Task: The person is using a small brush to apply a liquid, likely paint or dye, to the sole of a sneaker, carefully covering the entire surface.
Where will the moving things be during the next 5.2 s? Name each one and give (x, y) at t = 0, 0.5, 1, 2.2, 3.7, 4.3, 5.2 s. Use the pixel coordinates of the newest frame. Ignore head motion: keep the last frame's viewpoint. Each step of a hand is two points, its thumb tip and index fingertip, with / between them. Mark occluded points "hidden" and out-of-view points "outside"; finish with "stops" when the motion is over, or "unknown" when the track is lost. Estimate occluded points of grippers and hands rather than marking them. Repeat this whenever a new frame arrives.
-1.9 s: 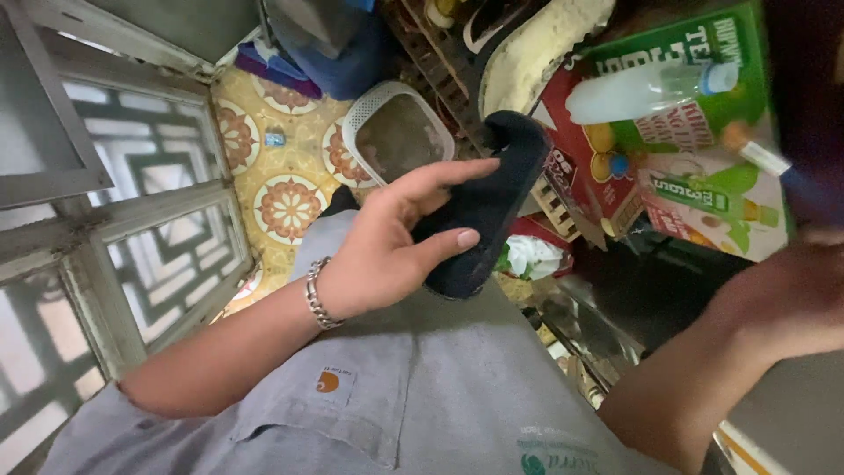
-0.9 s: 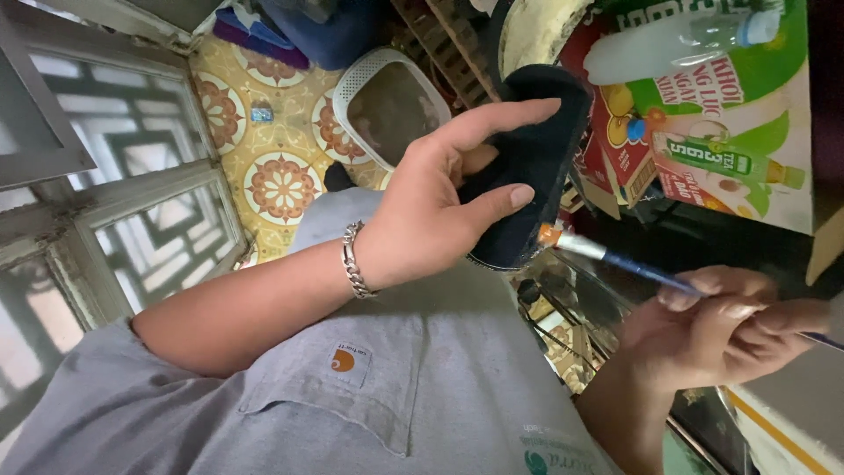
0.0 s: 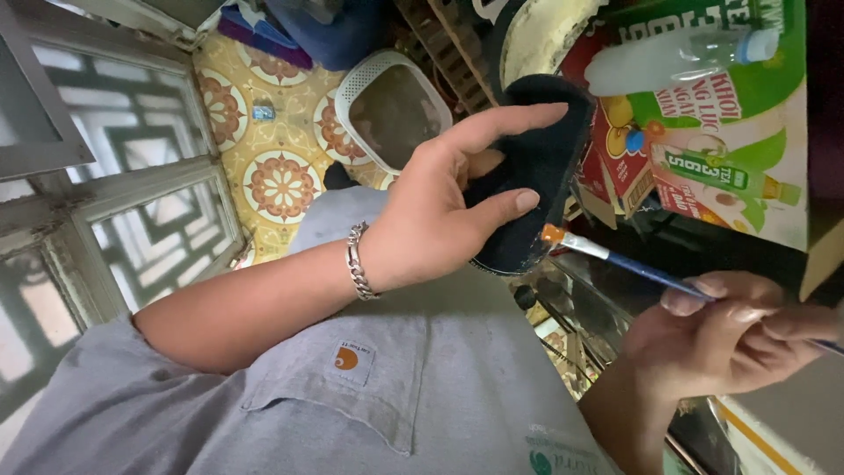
black knit sneaker: (537, 172) (534, 164) (537, 162) (534, 152) (508, 187) (526, 183) (527, 189)
blue-handled paintbrush: (686, 288) (664, 308) (684, 305) (695, 290) outside outside (672, 230)
left hand: (530, 195)/(560, 115) (532, 188)/(557, 106) (536, 177)/(550, 97) (530, 162)/(534, 91) (498, 215)/(507, 177) (519, 211)/(529, 165) (519, 213)/(534, 164)
right hand: (745, 308)/(779, 310) (732, 311)/(765, 316) (745, 314)/(788, 325) (738, 277)/(742, 303) outside outside (706, 231)/(714, 242)

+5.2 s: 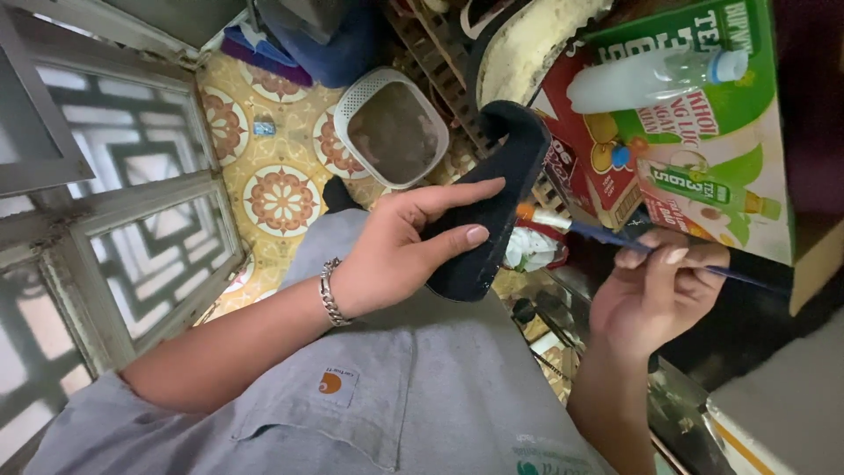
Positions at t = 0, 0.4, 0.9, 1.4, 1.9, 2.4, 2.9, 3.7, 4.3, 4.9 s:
black knit sneaker: (492, 207) (493, 207) (496, 207) (497, 206) (497, 205) (498, 202) (498, 199) (491, 190) (488, 165) (537, 116)
blue-handled paintbrush: (640, 247) (652, 263) (658, 249) (676, 232) (667, 267) (679, 247) (680, 238) outside outside outside
left hand: (484, 231)/(499, 183) (484, 234)/(502, 184) (486, 235)/(505, 181) (487, 238)/(505, 183) (488, 235)/(505, 179) (487, 228)/(505, 172) (486, 227)/(503, 171) (470, 238)/(474, 142) (482, 239)/(467, 146) (542, 164)/(531, 77)
right hand: (670, 248)/(679, 259) (677, 258)/(693, 275) (688, 241)/(695, 260) (702, 228)/(709, 252) (702, 247)/(718, 274) (707, 240)/(720, 266) (710, 225)/(720, 251) outside (803, 24)/(843, 43) outside

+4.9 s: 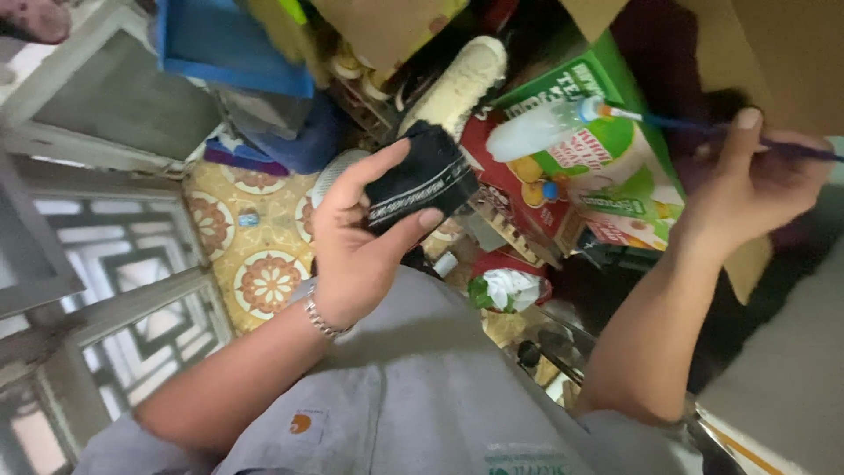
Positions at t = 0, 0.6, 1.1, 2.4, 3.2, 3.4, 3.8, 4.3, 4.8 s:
black knit sneaker: (419, 178) (419, 179) (409, 178) (396, 159) (385, 164) (385, 164) (388, 169) (385, 167) (381, 167)
blue-handled paintbrush: (712, 131) (608, 189) (594, 200) (559, 192) (526, 196) (515, 193) (507, 194) (510, 198) (497, 193)
left hand: (435, 212)/(407, 152) (438, 209)/(408, 157) (432, 203)/(402, 154) (401, 178)/(368, 136) (365, 171)/(330, 137) (362, 170)/(325, 140) (357, 172)/(320, 142) (342, 173)/(308, 148) (340, 180)/(307, 187)
right hand: (758, 115)/(763, 145) (654, 192)/(658, 205) (625, 200)/(630, 221) (574, 191)/(583, 201) (552, 190)/(553, 206) (542, 190)/(542, 206) (527, 184)/(518, 207) stops

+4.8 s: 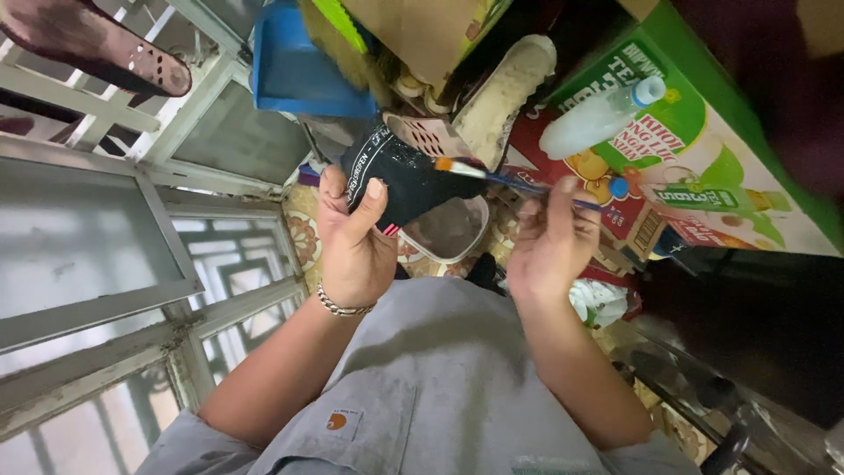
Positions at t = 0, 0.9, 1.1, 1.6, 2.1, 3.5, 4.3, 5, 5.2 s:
black knit sneaker: (411, 169) (416, 151) (429, 138) (389, 105) (365, 98) (379, 114) (381, 118) stops
blue-handled paintbrush: (534, 189) (746, 78) (694, 61) (811, 58) (777, 109) (534, 147) (536, 154) (547, 158) (562, 162)
left hand: (373, 183)/(345, 192) (392, 188)/(374, 144) (460, 218)/(419, 185) (434, 153)/(413, 152) (389, 134)/(339, 100) (404, 145)/(360, 107) (409, 150)/(367, 114) (406, 152)/(362, 117) (405, 155)/(360, 119)
right hand: (569, 179)/(563, 205) (735, 54)/(768, 66) (655, 61)/(678, 65) (820, 23)/outside outside/(836, 129) (569, 141)/(571, 160) (559, 146)/(562, 166) (570, 148)/(574, 167) (587, 151)/(589, 171)

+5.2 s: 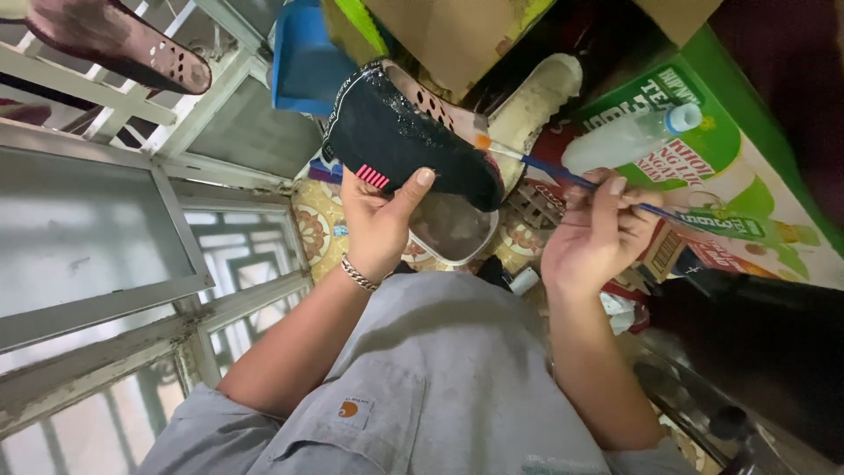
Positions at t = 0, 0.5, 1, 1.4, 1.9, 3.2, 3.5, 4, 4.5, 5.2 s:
black knit sneaker: (409, 136) (410, 136) (411, 136) (410, 135) (410, 139) (423, 224) (430, 229) (438, 234) stops
blue-handled paintbrush: (593, 187) (568, 183) (583, 180) (594, 193) (624, 213) (805, 102) (752, 96) outside (723, 196) (548, 275)
left hand: (430, 170)/(386, 131) (430, 173)/(387, 134) (431, 175)/(389, 136) (430, 175)/(387, 136) (428, 178)/(387, 138) (356, 229)/(401, 198) (357, 235)/(405, 207) (370, 242)/(403, 214) (380, 237)/(408, 217) (384, 234)/(408, 218)
right hand: (620, 179)/(621, 199) (603, 175)/(603, 191) (605, 165)/(601, 184) (618, 174)/(622, 197) (643, 199)/(650, 220) (748, 88)/(788, 98) (687, 96)/(716, 106) outside (789, 228)/(765, 236) (566, 252)/(576, 272)

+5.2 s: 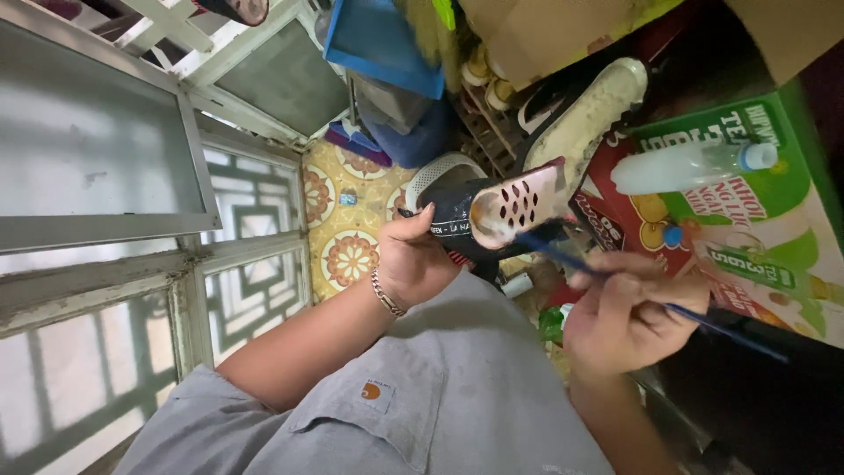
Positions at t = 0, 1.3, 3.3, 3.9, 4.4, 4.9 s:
blue-handled paintbrush: (613, 281) (631, 289) (602, 306) (668, 285) outside outside
left hand: (436, 208)/(461, 197) (435, 216)/(464, 206) (439, 220)/(463, 212) (424, 230)/(459, 196) (427, 212)/(470, 201) (432, 217)/(474, 194)
right hand: (638, 262)/(646, 284) (643, 271)/(668, 288) (582, 324)/(605, 312) (655, 261)/(672, 278) outside (799, 133)/(832, 143)

